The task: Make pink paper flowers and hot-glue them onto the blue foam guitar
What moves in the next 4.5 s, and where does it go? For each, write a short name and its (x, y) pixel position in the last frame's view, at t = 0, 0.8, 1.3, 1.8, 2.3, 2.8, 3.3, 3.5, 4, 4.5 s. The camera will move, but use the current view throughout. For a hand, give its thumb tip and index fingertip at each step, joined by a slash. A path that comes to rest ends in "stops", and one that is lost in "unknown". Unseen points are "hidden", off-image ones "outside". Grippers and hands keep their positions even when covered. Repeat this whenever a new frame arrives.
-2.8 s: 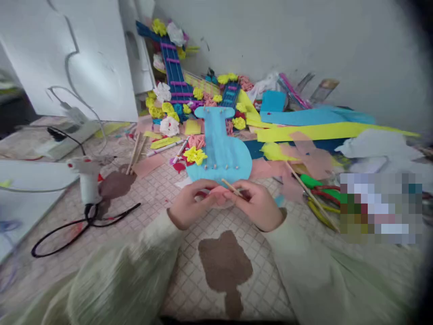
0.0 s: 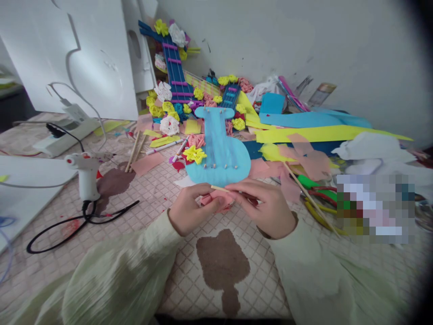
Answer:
short wooden stick: (223, 190) (221, 191) (224, 191) (224, 192) (228, 191) (230, 192) (230, 198) (230, 198) (232, 192) (235, 189)
left hand: (224, 199)/(224, 203) (224, 197)/(226, 200) (226, 203)/(228, 206) (222, 198)/(226, 200) (223, 198)/(225, 198) (220, 194)/(224, 193) (217, 192)/(218, 197) (215, 189)/(216, 195) (219, 189)/(219, 188) (220, 196)/(219, 188)
right hand: (235, 192)/(225, 191) (232, 195)/(225, 193) (233, 193)/(230, 192) (231, 195)/(226, 188) (233, 194)/(232, 185) (234, 193)/(230, 186) (228, 199)/(226, 193) (228, 200)/(225, 200) (233, 193)/(230, 194) (236, 190)/(234, 191)

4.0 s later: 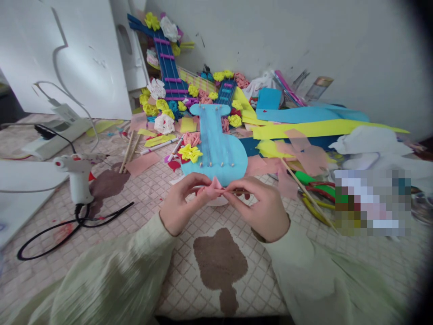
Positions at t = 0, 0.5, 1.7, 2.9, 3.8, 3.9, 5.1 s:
short wooden stick: (228, 190) (231, 188) (227, 190) (227, 199) (230, 190) stops
left hand: (214, 189)/(214, 187) (215, 195)/(215, 187) (215, 195)/(216, 197) (219, 195)/(213, 195) (221, 198)/(216, 191) (220, 198)/(216, 190) (158, 193)/(161, 180)
right hand: (229, 192)/(226, 193) (232, 188)/(229, 190) (226, 195)/(225, 191) (220, 200)/(221, 202) (228, 190)/(230, 193) (228, 191)/(229, 193) (228, 191)/(223, 190)

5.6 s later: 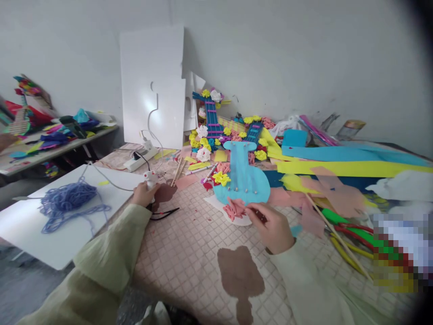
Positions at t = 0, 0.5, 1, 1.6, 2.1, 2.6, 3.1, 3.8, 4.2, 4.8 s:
white hot glue gun: (150, 181) (212, 255) (220, 252) (216, 246) (215, 245) (216, 247) (220, 250) (219, 249) (217, 247) (198, 243)
left hand: (161, 184)/(156, 190) (199, 248)/(210, 238) (204, 249)/(212, 245) (204, 244)/(209, 241) (198, 244)/(209, 241) (203, 246)/(208, 245) (204, 248)/(211, 247) (203, 247)/(211, 246) (200, 245)/(209, 245) (202, 248)/(197, 250)

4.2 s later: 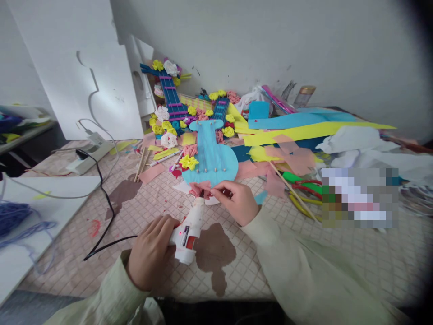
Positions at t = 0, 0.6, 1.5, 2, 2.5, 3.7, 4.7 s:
white hot glue gun: (187, 233) (164, 236) (101, 181) (104, 183) stops
left hand: (169, 237)/(178, 233) (168, 240)/(163, 244) (113, 182)/(105, 191) (199, 206)/(198, 188) (199, 192)/(205, 193) (206, 202)/(207, 198) (204, 198)/(203, 193)
right hand: (214, 191)/(213, 195) (214, 190)/(214, 195) (215, 191)/(214, 195) (211, 192)/(211, 197) (213, 190)/(213, 194) (210, 197)/(215, 204) (214, 194)/(212, 199)

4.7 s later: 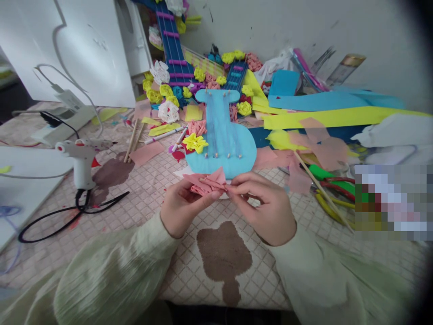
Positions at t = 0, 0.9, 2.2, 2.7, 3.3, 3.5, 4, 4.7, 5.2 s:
pink paper flower: (208, 184) (194, 173) (211, 190) (219, 190) (215, 199) (215, 200) (214, 200) (216, 205) (216, 205)
short wooden stick: (230, 188) (245, 179) (241, 181) (244, 182) (239, 186) (236, 187) (234, 188) (236, 184) (218, 194)
left hand: (219, 195)/(217, 187) (203, 181)/(204, 176) (218, 191)/(217, 192) (193, 177)/(193, 160) (218, 195)/(221, 196) (216, 196)/(220, 195) (217, 196)/(219, 194) (222, 195)/(219, 198) (223, 200)/(223, 196)
right hand: (234, 191)/(231, 198) (240, 187)/(239, 178) (224, 194)/(225, 198) (229, 193)/(232, 195) (225, 197)/(227, 200) (225, 197)/(226, 201) (225, 197)/(223, 198) (227, 190)/(223, 198) (227, 194)/(219, 188)

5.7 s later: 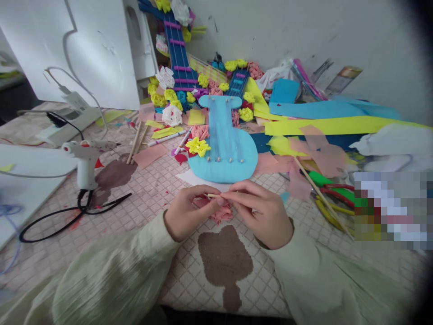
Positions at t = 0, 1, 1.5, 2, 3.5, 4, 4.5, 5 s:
pink paper flower: (219, 209) (220, 201) (219, 202) (214, 202) (212, 203) (215, 199) (214, 199) (212, 200)
short wooden stick: (218, 195) (223, 195) (224, 194) (224, 193) (220, 197) (223, 194) (224, 194) (230, 199)
left hand: (225, 200)/(224, 199) (228, 210)/(222, 192) (229, 210)/(229, 200) (224, 207)/(227, 199) (221, 202)/(226, 204) (227, 204)/(224, 196) (224, 207)/(223, 198) (221, 202)/(221, 198)
right hand: (236, 199)/(219, 198) (229, 197)/(226, 196) (231, 196)/(229, 193) (230, 196)/(228, 195) (228, 200)/(224, 195) (230, 195)/(224, 198) (231, 197)/(226, 199) (228, 200)/(223, 197)

